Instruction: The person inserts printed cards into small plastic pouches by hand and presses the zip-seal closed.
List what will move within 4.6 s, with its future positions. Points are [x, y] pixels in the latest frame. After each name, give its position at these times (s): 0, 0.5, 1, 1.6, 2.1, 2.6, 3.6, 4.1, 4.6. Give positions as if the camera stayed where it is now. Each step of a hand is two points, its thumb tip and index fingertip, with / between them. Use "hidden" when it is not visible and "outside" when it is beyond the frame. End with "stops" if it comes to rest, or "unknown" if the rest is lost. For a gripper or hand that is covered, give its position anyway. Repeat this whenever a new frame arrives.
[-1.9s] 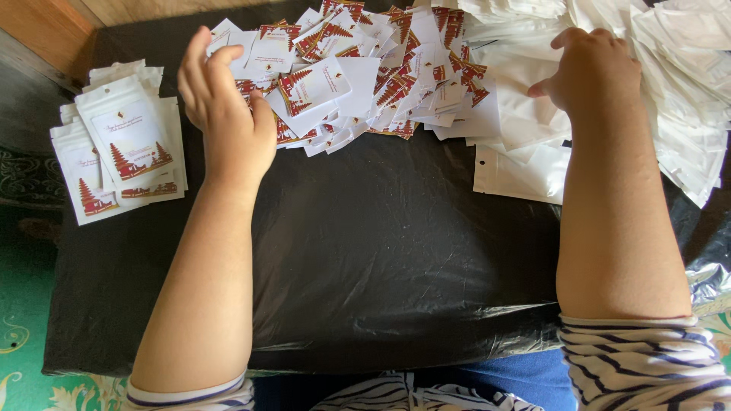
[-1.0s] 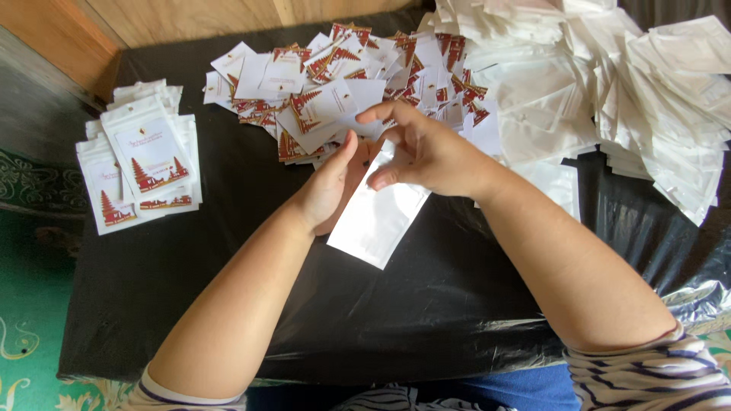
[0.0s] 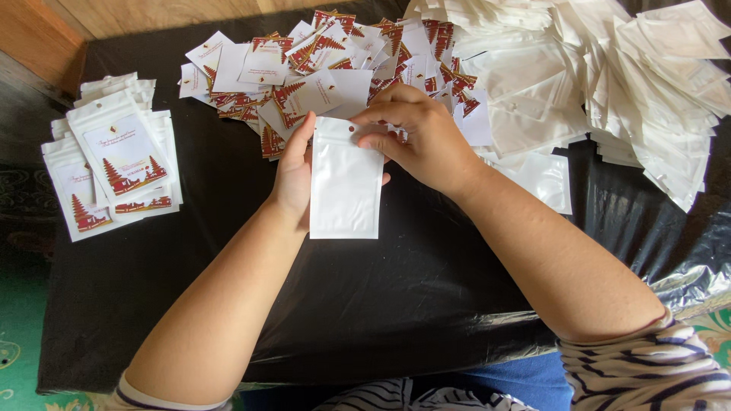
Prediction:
left hand: [321, 110]/[365, 121] [311, 109]/[358, 107] [316, 108]/[361, 106] [327, 118]/[371, 117] [343, 114]/[376, 128] [349, 116]/[381, 128] [345, 124]/[375, 140] [357, 125]/[376, 143] [358, 130]/[368, 144]
right hand: [352, 143]/[355, 120] [355, 134]/[359, 109] [353, 134]/[357, 110] [364, 134]/[369, 132] [362, 147]/[368, 137] [372, 146]/[369, 145] [371, 149]/[374, 145] [371, 165]/[363, 157] [373, 151]/[365, 155]

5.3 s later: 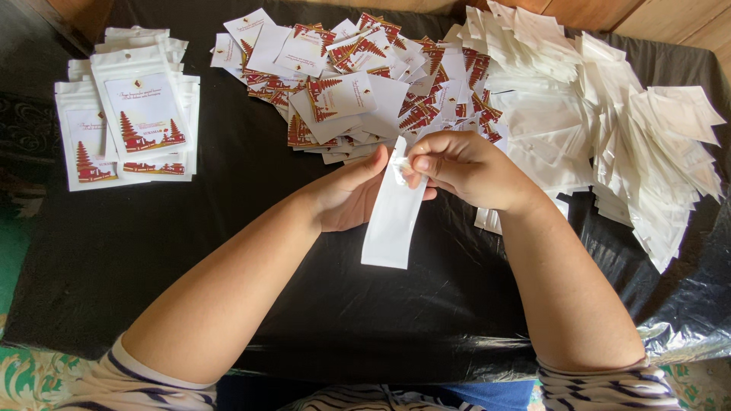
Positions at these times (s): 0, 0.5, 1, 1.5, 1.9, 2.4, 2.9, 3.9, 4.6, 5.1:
white zip-seal plastic pouch: [394, 205] [403, 218] [398, 212] [392, 201] [391, 200] [390, 214] stops
printed card with red temple design: hidden hidden hidden hidden hidden [451, 104] [433, 93] [436, 96] [458, 86] [437, 118]
left hand: [386, 151]/[415, 171] [396, 174]/[424, 146] [392, 164]/[405, 139] [389, 154]/[406, 135] [389, 151]/[407, 137] [397, 164]/[421, 156] stops
right hand: [411, 161]/[402, 170] [414, 174]/[411, 167] [411, 169]/[392, 161] [459, 108]/[447, 103] [452, 108]/[451, 101] [420, 111]/[427, 110] [439, 115]/[435, 114] [439, 121]/[498, 69] [472, 110]/[479, 90] [451, 119]/[454, 111]

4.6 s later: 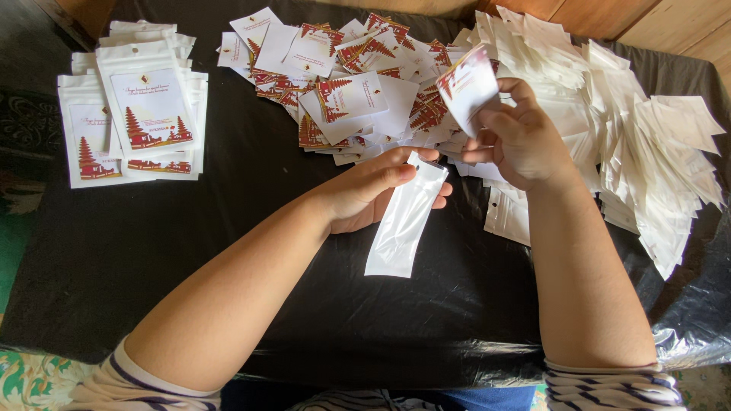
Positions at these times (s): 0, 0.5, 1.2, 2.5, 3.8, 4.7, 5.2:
white zip-seal plastic pouch: [404, 216] [402, 214] [393, 215] [386, 228] [389, 237] [404, 210] [395, 202]
printed card with red temple design: [469, 89] [449, 120] [467, 118] [461, 183] [450, 202] [434, 143] [428, 138]
left hand: [412, 170]/[436, 157] [409, 165]/[436, 156] [397, 165]/[430, 167] [417, 175]/[441, 187] [418, 194]/[437, 198] [401, 150]/[452, 162] [395, 137]/[448, 158]
right hand: [483, 113]/[490, 94] [463, 122]/[466, 114] [488, 125]/[481, 108] [473, 170]/[460, 161] [464, 184]/[453, 184] [470, 101]/[461, 99] [459, 109]/[452, 93]

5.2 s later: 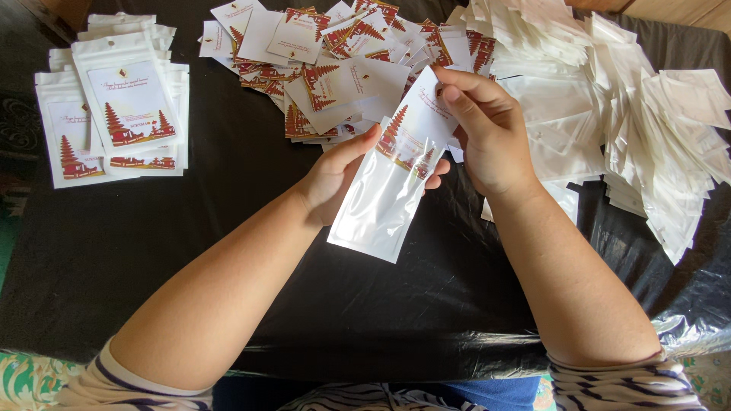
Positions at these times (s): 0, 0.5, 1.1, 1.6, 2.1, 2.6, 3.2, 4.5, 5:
white zip-seal plastic pouch: [383, 192] [379, 195] [380, 188] [380, 190] [381, 192] [378, 189] [380, 188] [372, 184] [374, 177]
printed card with red temple design: [417, 123] [413, 132] [402, 140] [402, 140] [397, 156] [390, 166] [387, 171] [373, 192] [374, 187]
left hand: [378, 124]/[438, 144] [377, 124]/[435, 140] [374, 120]/[434, 133] [371, 120]/[434, 133] [371, 121]/[431, 110] [368, 126]/[425, 124] [371, 126]/[415, 123] [367, 115]/[413, 115] [375, 106]/[416, 112]
right hand: [448, 91]/[440, 74] [442, 100]/[433, 80] [432, 107]/[413, 92] [454, 91]/[436, 114] [443, 97]/[420, 119] [436, 112]/[412, 125] [433, 121]/[410, 133] [389, 170]/[392, 150] [392, 163]/[390, 134]

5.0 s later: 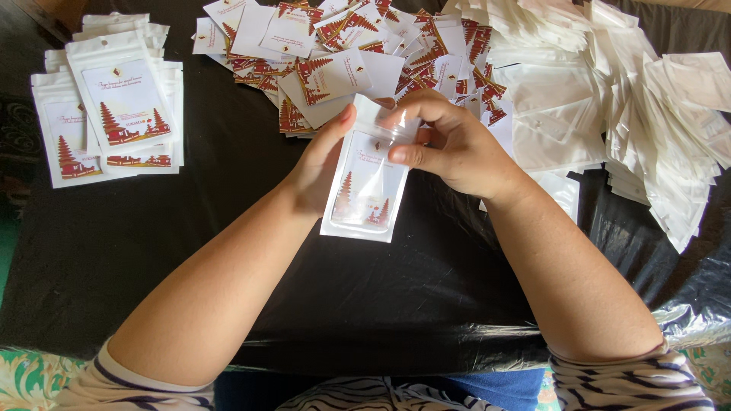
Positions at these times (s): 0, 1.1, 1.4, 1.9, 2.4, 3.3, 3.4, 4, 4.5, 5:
white zip-seal plastic pouch: [369, 170] [385, 155] [389, 156] [388, 149] [392, 149] [390, 154] [390, 153] [388, 154] [389, 150] [396, 125]
printed card with red temple design: [369, 180] [385, 163] [389, 164] [388, 159] [392, 158] [390, 162] [390, 161] [388, 162] [388, 159] [394, 134]
left hand: [366, 97]/[409, 103] [340, 107]/[359, 101] [350, 100]/[370, 99] [386, 110]/[376, 90] [388, 118]/[394, 114] [368, 111]/[385, 122] [359, 108]/[383, 125] [350, 103]/[379, 123] [355, 100]/[376, 117] [361, 115]/[351, 112]
right hand: [387, 155]/[385, 127] [413, 108]/[398, 122] [409, 104]/[400, 112] [392, 112]/[386, 114] [396, 112]/[389, 117] [410, 115]/[392, 135] [414, 107]/[387, 133] [432, 109]/[394, 134] [426, 109]/[387, 130] [441, 101]/[410, 113]

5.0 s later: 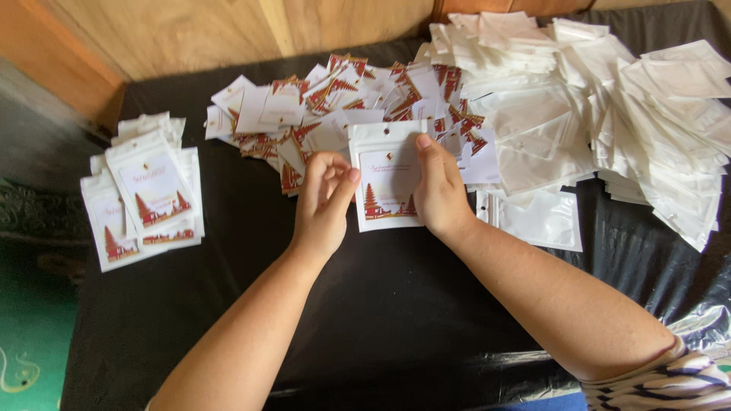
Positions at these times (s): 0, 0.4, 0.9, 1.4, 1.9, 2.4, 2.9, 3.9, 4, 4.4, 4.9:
white zip-seal plastic pouch: [389, 175] [392, 173] [189, 152] [174, 186] stops
printed card with red temple design: [389, 183] [392, 180] [193, 163] [181, 188] [179, 191] stops
white zip-seal plastic pouch: [528, 123] [528, 123] [528, 123] [528, 123] [528, 123] [528, 123] [542, 132] [569, 82] [551, 91] [409, 193] [388, 227]
left hand: [354, 172]/[346, 170] [358, 169]/[356, 168] [145, 145]/[144, 126] [147, 181]/[152, 159] [168, 156]/[169, 143] [284, 150]/[284, 146] [293, 152]/[301, 151] [302, 152]/[296, 132] [305, 151]/[296, 130] [343, 160]/[340, 155] [356, 179]/[357, 167]
right hand: [431, 146]/[405, 159] [427, 143]/[399, 154] [471, 110]/[438, 126] [529, 94]/[492, 105] [502, 118]/[515, 106] [504, 141]/[520, 127] [526, 138]/[536, 135] [591, 84]/[594, 76] [575, 76]/[573, 71] [416, 166]/[414, 150] [394, 199]/[393, 191]

